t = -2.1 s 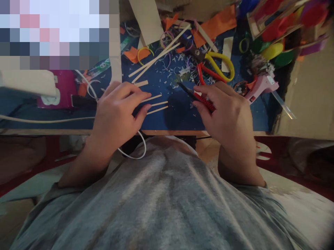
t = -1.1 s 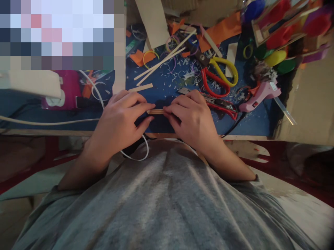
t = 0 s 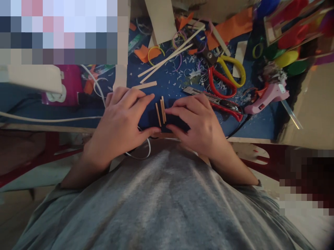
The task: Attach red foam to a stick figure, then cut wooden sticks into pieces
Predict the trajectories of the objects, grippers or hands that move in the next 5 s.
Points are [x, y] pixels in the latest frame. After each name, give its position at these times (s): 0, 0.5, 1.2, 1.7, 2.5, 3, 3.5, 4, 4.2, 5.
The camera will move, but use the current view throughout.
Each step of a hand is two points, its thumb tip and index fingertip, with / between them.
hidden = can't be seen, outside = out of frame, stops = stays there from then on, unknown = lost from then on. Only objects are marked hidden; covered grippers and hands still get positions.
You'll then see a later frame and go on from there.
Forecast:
right hand: [170, 122]/[161, 112] [169, 121]/[160, 118] [171, 122]/[162, 115] [171, 120]/[161, 117] [175, 119]/[159, 81] [175, 120]/[163, 80] [171, 122]/[164, 81] [173, 123]/[161, 83] stops

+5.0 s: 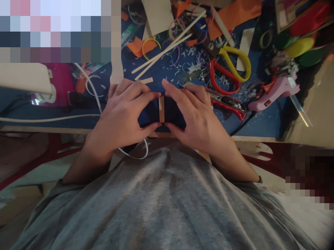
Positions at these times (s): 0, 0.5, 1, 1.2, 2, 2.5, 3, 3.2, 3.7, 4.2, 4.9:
red and black utility knife: [217, 100] [217, 100] [217, 100] [217, 100] [217, 100] [217, 100] [217, 100] [217, 100] [217, 100] [211, 95] [204, 97]
short thin wooden stick: [162, 110] [162, 110] [162, 110] [162, 110] [162, 110] [162, 110] [162, 110] [162, 110] [162, 110] [162, 102] [162, 103]
short thin wooden stick: [160, 110] [160, 110] [160, 110] [160, 110] [160, 110] [160, 110] [160, 110] [160, 110] [160, 110] [160, 102] [160, 103]
left hand: [156, 121]/[161, 100] [157, 121]/[162, 100] [157, 120]/[160, 99] [157, 119]/[160, 99] [159, 119]/[159, 100] [158, 120]/[161, 101] [157, 121]/[159, 100] [157, 119]/[160, 99] [158, 121]/[162, 95] [163, 128]/[170, 119] [163, 123]/[169, 118]
right hand: [169, 122]/[157, 80] [171, 122]/[156, 80] [171, 121]/[157, 81] [170, 121]/[157, 81] [171, 121]/[157, 82] [171, 121]/[158, 82] [172, 122]/[159, 83] [171, 121]/[158, 82] [177, 118]/[167, 80] [210, 102]/[202, 84] [196, 103]/[195, 91]

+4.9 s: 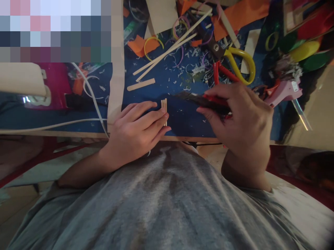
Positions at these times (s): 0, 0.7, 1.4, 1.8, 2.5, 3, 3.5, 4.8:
red and black utility knife: [210, 102] [191, 103] stops
short thin wooden stick: [166, 111] [166, 109] [165, 105] stops
left hand: [166, 126]/[171, 121] [167, 124]/[167, 115] [167, 123]/[167, 116] [165, 125]/[167, 116] [165, 124]/[168, 117] stops
right hand: [200, 106]/[199, 95] [196, 105]/[185, 105] [202, 105]/[178, 91] [200, 104]/[181, 92] [198, 104]/[181, 97] [198, 104]/[182, 99] [197, 106]/[178, 97] [201, 106]/[181, 100]

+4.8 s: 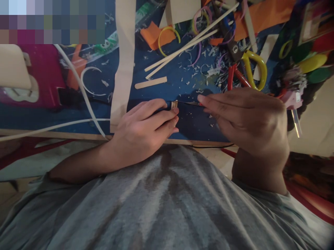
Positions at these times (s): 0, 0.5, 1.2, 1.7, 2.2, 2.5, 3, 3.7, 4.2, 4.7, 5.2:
red and black utility knife: [204, 106] [203, 105] [209, 105] [205, 105] [208, 106] [206, 107] [205, 107] [205, 107] [209, 108] stops
short thin wooden stick: [176, 108] [176, 108] [177, 108] [177, 108] [178, 115] [177, 109] stops
short thin wooden stick: [174, 106] [173, 106] [175, 107] [174, 107] [168, 112] [169, 108] stops
short thin wooden stick: [172, 106] [172, 106] [173, 107] [172, 107] [164, 111] [165, 108] stops
left hand: [175, 125]/[179, 120] [175, 126]/[178, 122] [175, 127]/[180, 124] [175, 127]/[178, 123] [167, 126]/[174, 119] [176, 130]/[186, 120] [177, 128]/[181, 117] [174, 127]/[183, 119] stops

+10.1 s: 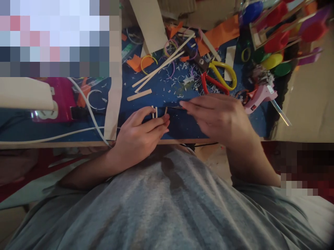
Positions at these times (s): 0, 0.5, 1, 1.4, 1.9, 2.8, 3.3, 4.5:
red and black utility knife: [188, 109] [194, 111] [217, 108] [219, 107] [225, 109] [203, 135] [199, 135] [196, 130]
short thin wooden stick: [166, 112] [167, 112] [169, 112] [165, 114] [181, 117] [187, 122] [186, 122] hidden
left hand: [165, 128]/[170, 124] [164, 129]/[171, 123] [165, 128]/[172, 125] [167, 119]/[162, 123] [175, 121]/[174, 122] [180, 128]/[180, 127] [181, 127]/[179, 128] [181, 138]/[191, 119]
right hand: [194, 110]/[179, 105] [197, 112]/[183, 107] [213, 111]/[209, 98] [217, 110]/[211, 98] [221, 120]/[216, 106] [206, 145]/[197, 120] [203, 147]/[194, 121] [202, 144]/[188, 120]

